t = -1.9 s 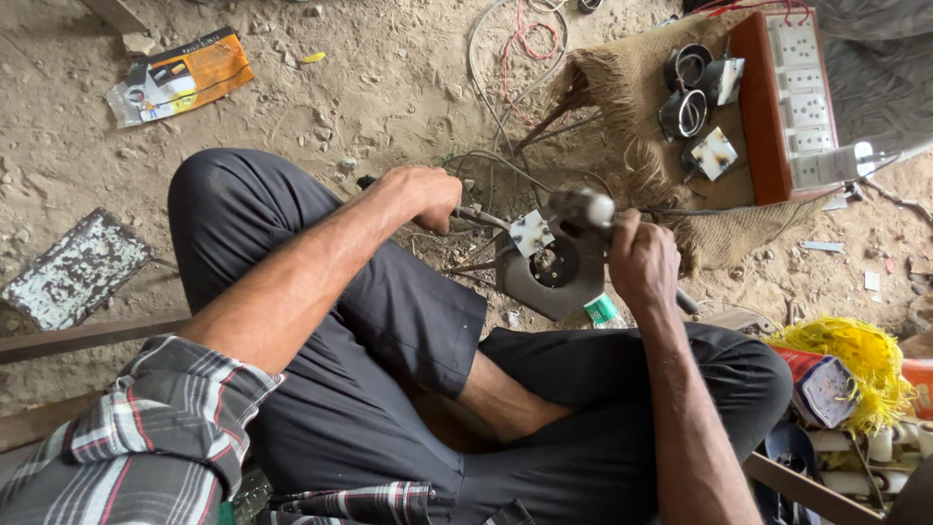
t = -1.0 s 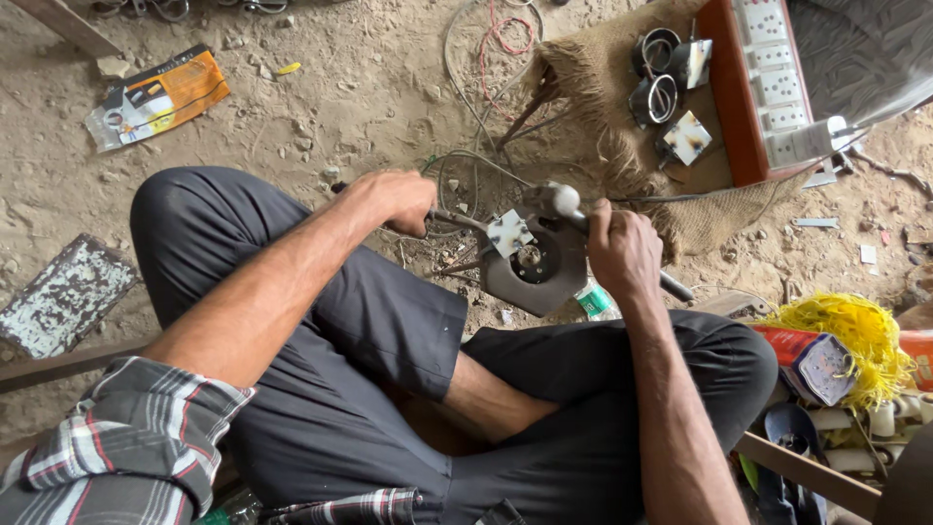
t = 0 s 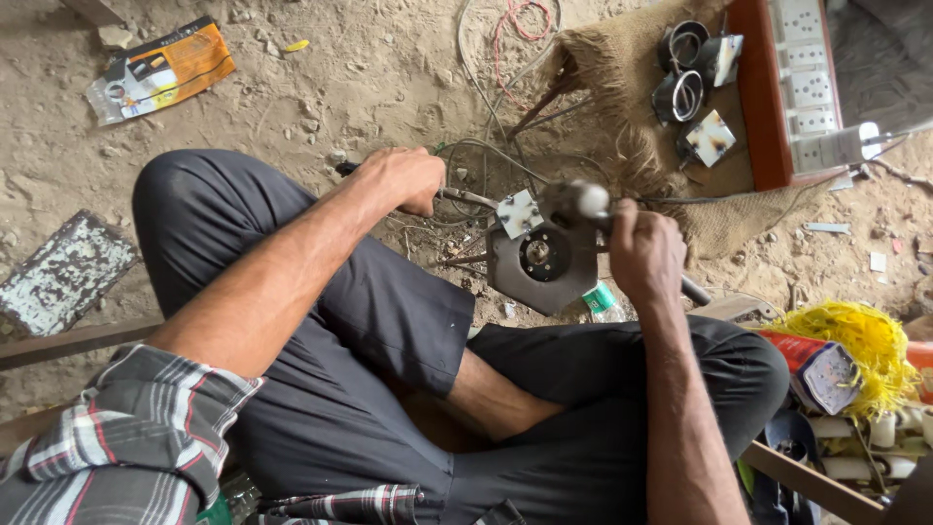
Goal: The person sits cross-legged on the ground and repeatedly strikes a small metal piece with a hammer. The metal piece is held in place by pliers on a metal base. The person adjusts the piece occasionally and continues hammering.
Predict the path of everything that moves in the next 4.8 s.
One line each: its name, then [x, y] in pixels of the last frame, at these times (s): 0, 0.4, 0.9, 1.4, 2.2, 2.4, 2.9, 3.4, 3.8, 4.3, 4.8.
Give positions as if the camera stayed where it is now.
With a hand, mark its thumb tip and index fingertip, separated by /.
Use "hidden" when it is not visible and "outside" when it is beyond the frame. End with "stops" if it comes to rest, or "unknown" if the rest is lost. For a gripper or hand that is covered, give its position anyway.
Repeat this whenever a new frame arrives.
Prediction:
hammer with dark handle: [609, 222] [595, 233] [596, 239] [635, 219] [600, 235] [595, 233] [595, 237] [584, 250] stops
pliers with black grips: [450, 193] [451, 196] [452, 197] [454, 196] [456, 197] [456, 198] [453, 203] [457, 210] stops
left hand: [412, 202]/[411, 203] [415, 207]/[420, 203] [411, 206]/[410, 207] [415, 207]/[415, 203] [421, 207]/[424, 198] [420, 209]/[418, 204] [422, 212]/[418, 209] [424, 220]/[420, 214] [425, 226]/[424, 220] stops
right hand: [628, 204]/[617, 244] [615, 212]/[622, 248] [614, 218]/[612, 251] [627, 218]/[644, 212] [611, 216]/[617, 254] [612, 208]/[618, 243] [610, 218]/[621, 253] [593, 220]/[609, 255] [588, 228]/[605, 269] stops

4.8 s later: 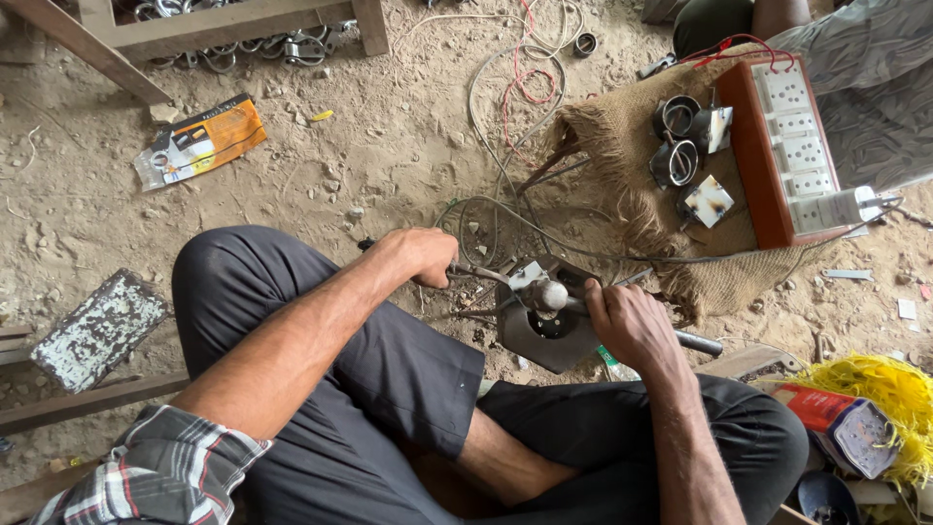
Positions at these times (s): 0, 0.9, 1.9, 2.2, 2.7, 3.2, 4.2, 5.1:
hammer with dark handle: [583, 306] [585, 305] [584, 305] [584, 305] [588, 294] [591, 280] [604, 290] [562, 300]
right hand: [590, 286]/[609, 320] [591, 286]/[609, 317] [589, 289]/[604, 308] [589, 291]/[598, 301] [601, 273]/[610, 313] [605, 259]/[612, 295] [604, 270]/[605, 282] [577, 282]/[588, 316]

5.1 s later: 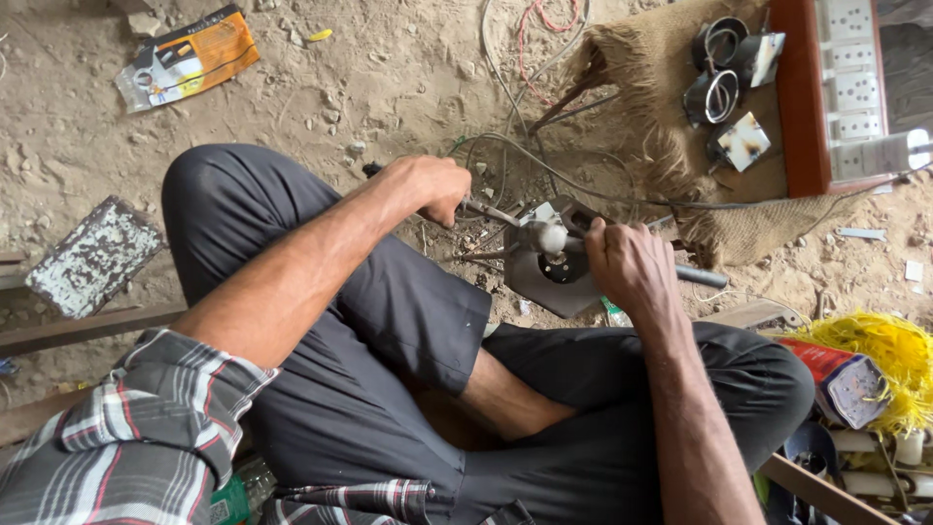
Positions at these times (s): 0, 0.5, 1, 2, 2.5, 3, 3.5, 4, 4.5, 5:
hammer with dark handle: [582, 245] [623, 221] [642, 213] [608, 240] [679, 222] [647, 222] [623, 219] [625, 211] [604, 211] [600, 219]
pliers with black grips: [475, 206] [482, 209] [467, 198] [471, 194] [489, 193] [509, 161] [506, 179] [496, 180] stops
metal ring welded to square plate: [538, 223] [548, 229] [538, 220] [540, 211] [579, 192] [627, 104] [619, 144] [599, 159] [583, 166] [591, 164]
left hand: [442, 221]/[434, 213] [444, 223]/[440, 213] [432, 211]/[423, 209] [442, 210]/[438, 196] [475, 229]/[462, 217] [520, 206]/[491, 204] [521, 225]/[493, 221] [507, 224]/[482, 215] [493, 222]/[479, 209] [490, 211]/[477, 201]
right hand: [599, 226]/[607, 264] [632, 205]/[625, 225] [660, 200]/[635, 226] [622, 216]/[629, 248] [707, 199]/[683, 243] [673, 207]/[664, 253] [642, 201]/[637, 231] [638, 192]/[631, 217] [617, 196]/[617, 208] [617, 198]/[617, 225]

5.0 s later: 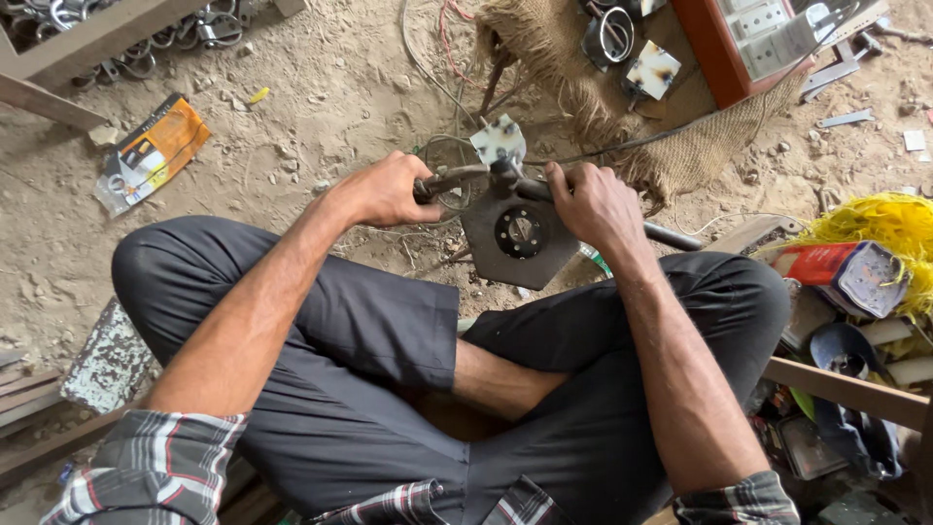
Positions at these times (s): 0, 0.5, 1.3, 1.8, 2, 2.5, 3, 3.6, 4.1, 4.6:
hammer with dark handle: [545, 191] [584, 204] [577, 208] [575, 204] [572, 203] [561, 200] [559, 198] [561, 196] [561, 209] [570, 227]
pliers with black grips: [430, 185] [432, 214] [415, 221] [391, 207] [413, 205] [436, 220] [449, 226] [451, 212] [358, 191] [393, 223]
metal ring welded to square plate: [499, 143] [513, 191] [505, 212] [506, 207] [506, 207] [506, 207] [497, 200] [506, 186] [388, 150] [415, 201]
left hand: [435, 216]/[421, 210] [441, 251]/[417, 246] [428, 248]/[415, 254] [382, 222]/[384, 214] [399, 221]/[400, 217] [426, 237]/[423, 247] [448, 232]/[447, 257] [461, 241]/[452, 244] [374, 201]/[382, 196] [412, 226]/[408, 240]
right hand: [551, 166]/[566, 191] [595, 182]/[610, 206] [587, 181]/[603, 197] [586, 179]/[599, 205] [584, 178]/[595, 206] [572, 174]/[586, 195] [573, 171]/[586, 198] [576, 171]/[588, 197] [575, 182]/[588, 208] [578, 206]/[594, 229]

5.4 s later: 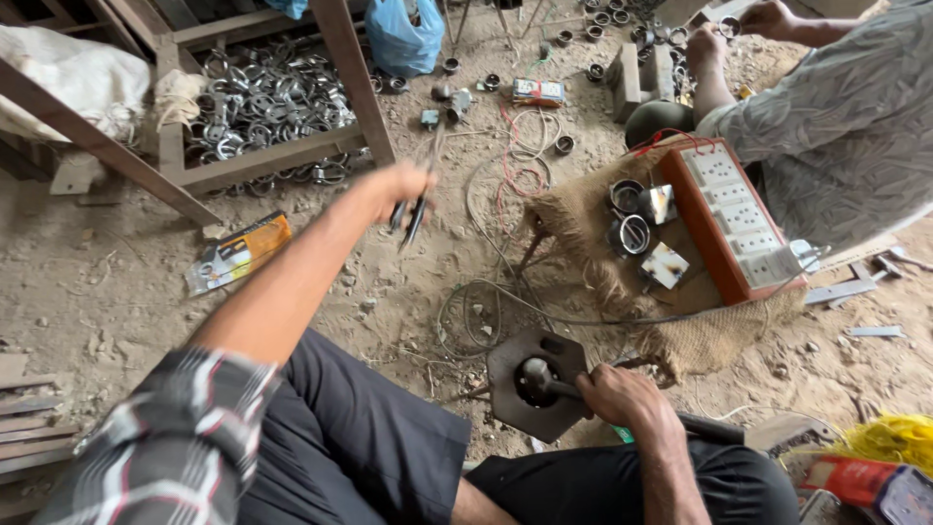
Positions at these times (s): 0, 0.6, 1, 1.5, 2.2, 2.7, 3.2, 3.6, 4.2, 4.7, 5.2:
hammer with dark handle: [577, 392] [567, 380] [563, 380] [567, 374] [626, 339] [621, 330] [603, 343] [599, 331] [621, 330] [608, 328] [579, 370]
pliers with black grips: [424, 178] [494, 266] [547, 230] [559, 216] [481, 293] [487, 334] [487, 335] [480, 337] [486, 336] [464, 328] [462, 311]
metal ring welded to square plate: [630, 235] [630, 235] [630, 235] [630, 235] [540, 289] [521, 337] [522, 334] [520, 336] [522, 336] [511, 319] [508, 293]
left hand: [436, 179]/[433, 186] [501, 280]/[495, 292] [551, 245]/[532, 255] [569, 231]/[539, 240] [460, 311]/[460, 291] [450, 329]/[459, 327] [449, 330]/[461, 323] [451, 327]/[459, 323] [453, 328]/[464, 325] [446, 346]/[454, 328] [459, 343]/[457, 328]
right hand: [579, 372]/[599, 398] [568, 364]/[589, 393] [558, 363]/[574, 386] [559, 357]/[569, 379] [629, 324]/[635, 359] [641, 316]/[642, 349] [621, 321]/[628, 357] [621, 313]/[621, 347] [635, 307]/[619, 334] [628, 310]/[639, 344] [583, 357]/[612, 378]

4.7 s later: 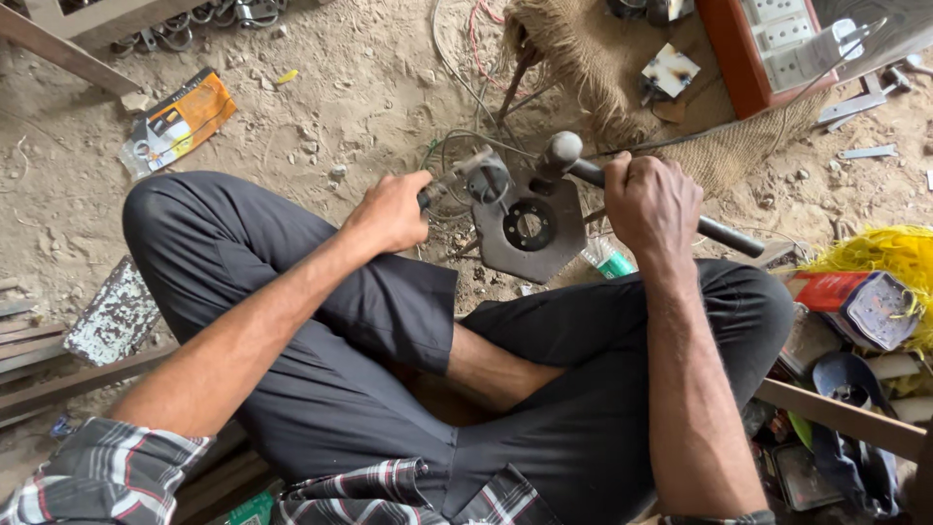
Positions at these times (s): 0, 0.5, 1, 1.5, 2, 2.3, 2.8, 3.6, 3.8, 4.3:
hammer with dark handle: [601, 176] [564, 229] [582, 218] [560, 217] [561, 226] [561, 226] [561, 226] [593, 192] [580, 182] [539, 210]
pliers with black grips: [434, 193] [431, 172] [428, 190] [430, 170] [434, 171] [433, 175] [432, 183] [444, 202] [454, 212] [450, 196]
metal ring welded to square plate: [487, 178] [483, 148] [484, 171] [481, 149] [486, 148] [485, 151] [486, 160] [496, 195] [503, 214] [503, 214]
left hand: [415, 215]/[423, 193] [430, 210]/[426, 194] [439, 215]/[427, 188] [432, 194]/[416, 160] [434, 196]/[426, 171] [434, 198]/[425, 174] [443, 199]/[428, 163] [446, 220]/[432, 228] [458, 230]/[444, 234] [451, 213]/[442, 220]
right hand: [623, 156]/[632, 196] [568, 216]/[599, 236] [580, 184]/[599, 199] [540, 202]/[552, 184] [490, 284]/[504, 264] [466, 247]/[457, 248] [478, 262]/[479, 270] [610, 174]/[632, 212] [600, 158]/[618, 209] [556, 191]/[593, 228]

